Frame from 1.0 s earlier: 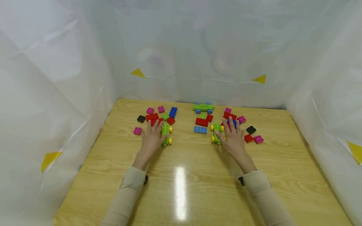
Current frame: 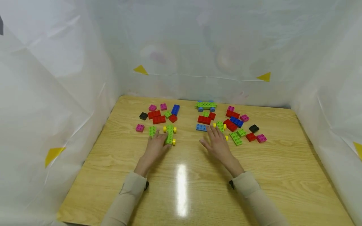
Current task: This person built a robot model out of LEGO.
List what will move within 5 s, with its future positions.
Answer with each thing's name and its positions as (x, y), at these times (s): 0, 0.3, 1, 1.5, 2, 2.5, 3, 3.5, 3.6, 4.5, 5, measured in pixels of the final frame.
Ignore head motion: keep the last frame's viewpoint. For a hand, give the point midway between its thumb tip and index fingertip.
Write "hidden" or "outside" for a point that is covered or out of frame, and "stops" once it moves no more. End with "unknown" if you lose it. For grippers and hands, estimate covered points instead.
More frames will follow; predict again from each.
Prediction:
green LEGO car base with yellow wheels: (170, 134) (171, 137) (174, 141) (176, 144) (180, 146) (184, 147) (188, 148) (191, 149) stops
left hand: (171, 139) (173, 142) (175, 147) (178, 150) (181, 153) (185, 154) (181, 152) (166, 141) (160, 137) (142, 126) (143, 127)
right hand: (206, 133) (197, 136) (182, 141) (181, 144) (183, 147) (187, 148) (191, 148) (195, 148) stops

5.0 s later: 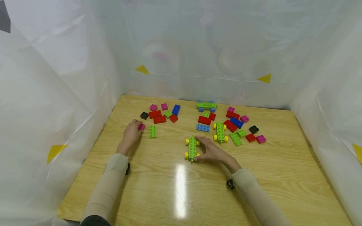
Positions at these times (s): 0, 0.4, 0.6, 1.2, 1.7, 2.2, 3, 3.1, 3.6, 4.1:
small pink square LEGO brick: (141, 127) (142, 128) (143, 128) (153, 127) (170, 129) (182, 134) (193, 142) stops
left hand: (144, 127) (145, 128) (145, 129) (156, 127) (174, 130) (186, 135) (197, 142) stops

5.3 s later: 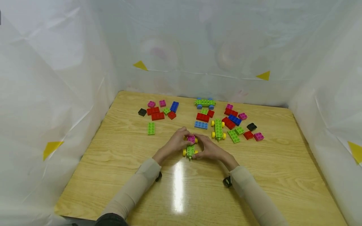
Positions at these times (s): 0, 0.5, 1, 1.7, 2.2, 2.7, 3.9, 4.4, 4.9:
lime green 2x4 LEGO plate: (151, 129) (151, 129) (151, 129) (151, 129) (151, 129) (151, 129) (152, 129) (157, 130) (165, 131)
left hand: (195, 140) (194, 141) (195, 140) (166, 128) (153, 127) (154, 129) (155, 129) (161, 130) (168, 131)

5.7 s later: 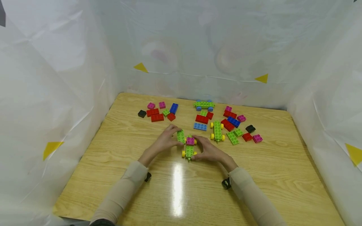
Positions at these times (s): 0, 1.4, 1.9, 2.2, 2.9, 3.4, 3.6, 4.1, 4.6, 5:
lime green 2x4 LEGO plate: (181, 136) (190, 144) stops
left hand: (184, 137) (194, 144) stops

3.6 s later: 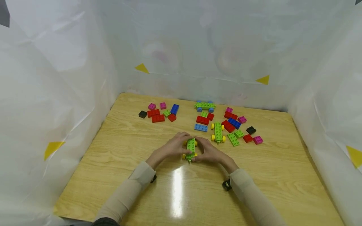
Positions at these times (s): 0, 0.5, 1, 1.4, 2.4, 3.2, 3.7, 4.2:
small red square LEGO brick: (172, 117) (172, 117) (172, 117) (172, 117) (172, 117) (174, 118) (175, 123) (176, 126)
left hand: (195, 145) (195, 146) (195, 146) (196, 145) (181, 127) (176, 121) (178, 123) (179, 128)

